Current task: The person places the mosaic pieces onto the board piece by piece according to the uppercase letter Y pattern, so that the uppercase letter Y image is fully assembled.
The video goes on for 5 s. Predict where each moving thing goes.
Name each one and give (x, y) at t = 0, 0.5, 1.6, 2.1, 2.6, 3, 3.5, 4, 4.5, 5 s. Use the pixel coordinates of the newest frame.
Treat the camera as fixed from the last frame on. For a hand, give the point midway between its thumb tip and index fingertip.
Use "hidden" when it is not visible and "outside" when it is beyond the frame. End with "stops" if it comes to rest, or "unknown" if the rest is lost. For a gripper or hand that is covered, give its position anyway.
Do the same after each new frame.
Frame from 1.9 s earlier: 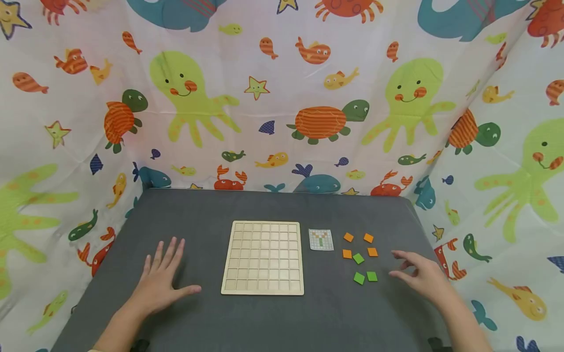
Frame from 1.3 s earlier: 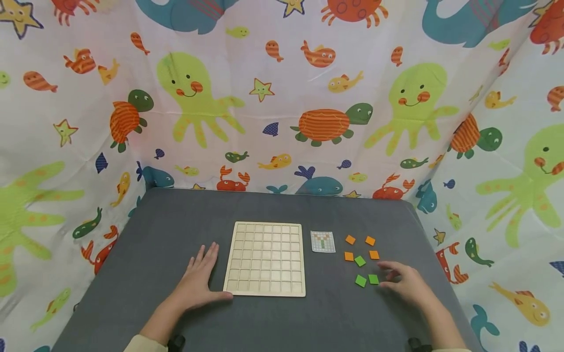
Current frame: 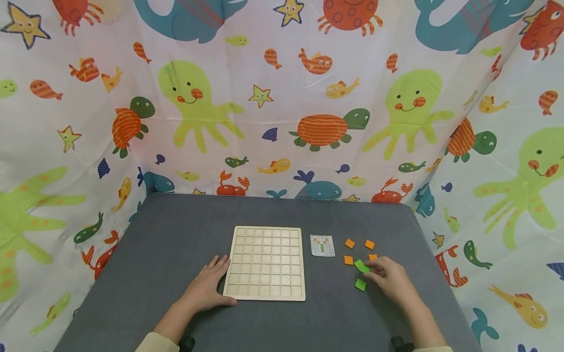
green square mosaic tile: (365, 269) (351, 266) (309, 265) (290, 268) (280, 272) (275, 274) (269, 277) stops
right hand: (364, 269) (351, 266) (310, 266) (292, 269) (282, 272) (277, 273) (270, 275) stops

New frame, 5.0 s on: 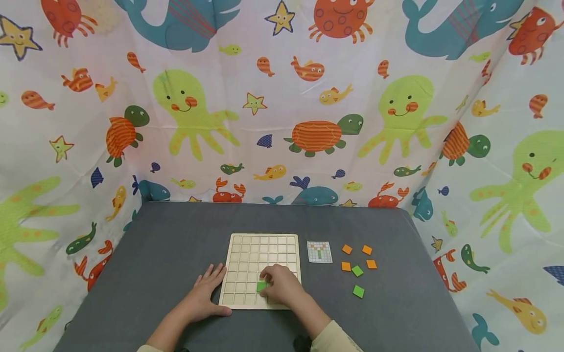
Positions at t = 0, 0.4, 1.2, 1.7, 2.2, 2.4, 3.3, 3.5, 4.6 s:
right hand: (264, 285) (268, 282) (282, 276) (295, 273) (306, 273) (311, 273) (329, 274) (335, 274) (358, 284)

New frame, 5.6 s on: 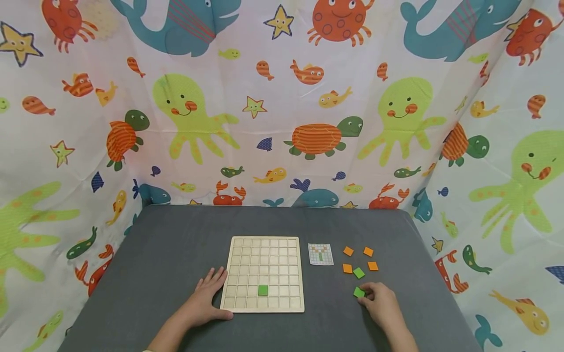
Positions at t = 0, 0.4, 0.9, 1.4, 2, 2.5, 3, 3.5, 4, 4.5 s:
green square mosaic tile: (359, 292) (352, 287) (344, 280) (333, 277) (317, 277) (307, 274) (297, 273) (286, 271) (275, 272) (267, 276)
right hand: (360, 293) (354, 288) (346, 281) (334, 277) (318, 278) (309, 275) (298, 272) (288, 271) (277, 271) (268, 275)

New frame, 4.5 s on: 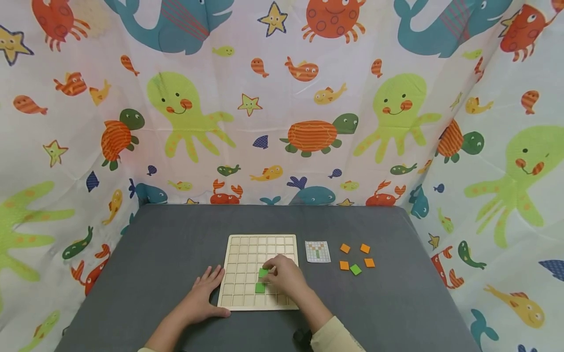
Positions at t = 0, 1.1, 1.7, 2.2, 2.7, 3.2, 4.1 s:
right hand: (265, 272) (262, 276) (266, 268) (280, 262) (296, 259) (309, 253) (336, 253)

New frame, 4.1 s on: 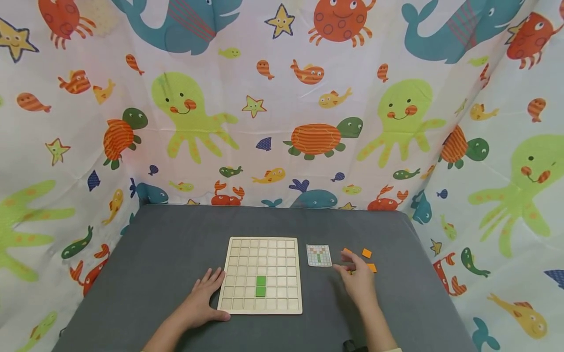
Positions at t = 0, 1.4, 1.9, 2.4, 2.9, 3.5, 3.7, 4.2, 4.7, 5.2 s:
green square mosaic tile: hidden (357, 274) (358, 271) (343, 266) (328, 264) (312, 261) (305, 261) (289, 263) (274, 265) (266, 266)
right hand: (338, 257) (359, 272) (360, 271) (344, 265) (329, 264) (313, 261) (307, 262) (291, 263) (276, 264) (268, 265)

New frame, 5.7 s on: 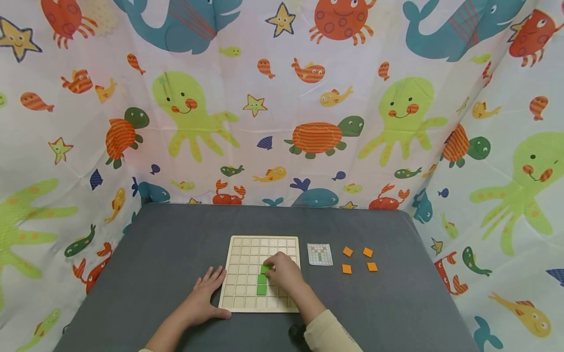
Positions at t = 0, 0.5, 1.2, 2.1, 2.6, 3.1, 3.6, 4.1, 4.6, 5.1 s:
right hand: (267, 267) (264, 265) (280, 257) (300, 255) (311, 254) (323, 253) (339, 254) (358, 254) (370, 258) (371, 266)

